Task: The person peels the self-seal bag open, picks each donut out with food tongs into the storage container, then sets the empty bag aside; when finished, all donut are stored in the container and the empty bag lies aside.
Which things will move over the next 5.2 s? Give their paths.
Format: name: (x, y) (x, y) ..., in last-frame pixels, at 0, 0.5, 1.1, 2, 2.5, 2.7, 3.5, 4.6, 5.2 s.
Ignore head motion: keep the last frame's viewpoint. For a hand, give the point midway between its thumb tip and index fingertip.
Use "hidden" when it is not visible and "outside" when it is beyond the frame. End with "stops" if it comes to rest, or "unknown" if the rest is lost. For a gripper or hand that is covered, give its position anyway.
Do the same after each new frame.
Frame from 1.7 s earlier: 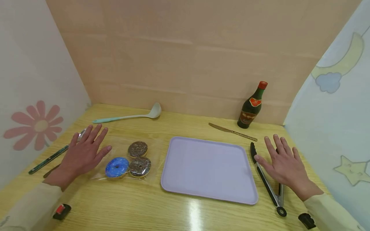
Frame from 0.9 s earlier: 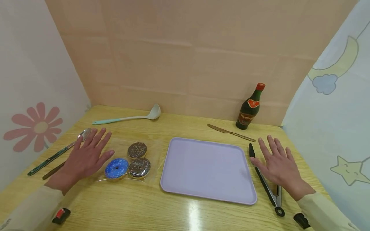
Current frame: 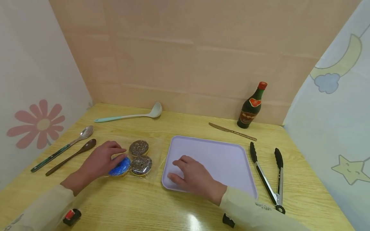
right hand: (173, 171) (152, 176) (156, 178) (169, 178) (158, 166) (157, 166) (167, 164) (161, 154) (168, 154)

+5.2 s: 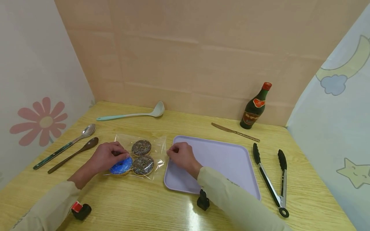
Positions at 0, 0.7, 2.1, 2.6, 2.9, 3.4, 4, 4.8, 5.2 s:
left hand: (129, 157) (129, 157) (127, 153) (127, 152) stops
right hand: (170, 154) (174, 154) (169, 166) (170, 168) (169, 167) (174, 166) (234, 175) (281, 180) (281, 183)

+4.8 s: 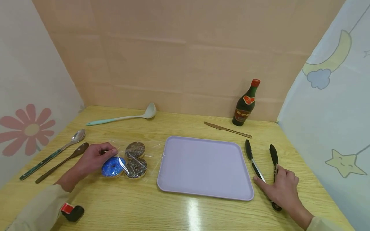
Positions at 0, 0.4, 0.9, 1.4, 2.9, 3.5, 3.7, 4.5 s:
black and steel food tongs: (268, 174) (268, 174) (267, 167) (225, 162) (178, 165) (175, 166) stops
right hand: (273, 175) (274, 177) (273, 170) (236, 169) (191, 165) (187, 164) stops

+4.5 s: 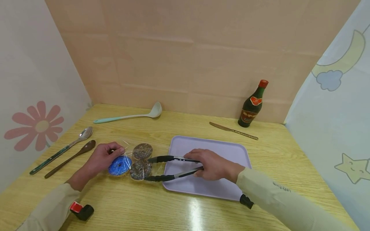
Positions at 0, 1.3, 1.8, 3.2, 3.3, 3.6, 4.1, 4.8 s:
black and steel food tongs: (178, 167) (200, 164) (217, 165) (196, 167) (194, 166) (185, 164) (174, 164) (171, 163)
chocolate sprinkle donut: (140, 170) (164, 158) (183, 155) (188, 153) stops
right hand: (191, 167) (214, 168) (231, 170) (208, 171) (206, 171) (197, 170) (186, 170) (183, 170)

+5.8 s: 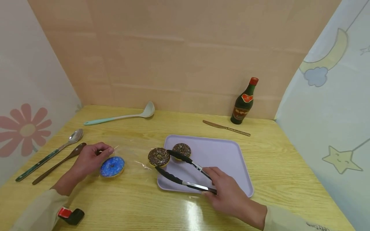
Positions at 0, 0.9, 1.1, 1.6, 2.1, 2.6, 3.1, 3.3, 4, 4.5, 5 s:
black and steel food tongs: (191, 174) (232, 173) (232, 172) (233, 170) (201, 170) (175, 165) (160, 166) (156, 166) (151, 167) (149, 168) (161, 165)
chocolate sprinkle donut: (159, 157) (204, 152) stops
blue frosted donut: (112, 167) (112, 167) (112, 167) (112, 167) (112, 167) (112, 167) (112, 167) (112, 167) (112, 167) (111, 170) (124, 163)
right hand: (205, 183) (248, 186) (248, 185) (247, 181) (217, 177) (189, 170) (173, 169) (170, 169) (163, 168) (163, 168) (175, 168)

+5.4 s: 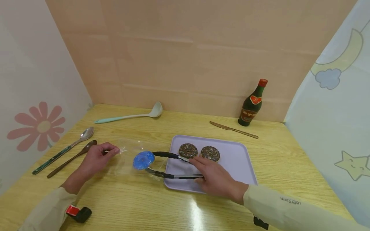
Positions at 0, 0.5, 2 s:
black and steel food tongs: (179, 167) (200, 175) (268, 182)
blue frosted donut: (144, 160) (165, 160) (235, 156)
right hand: (194, 172) (216, 183) (285, 196)

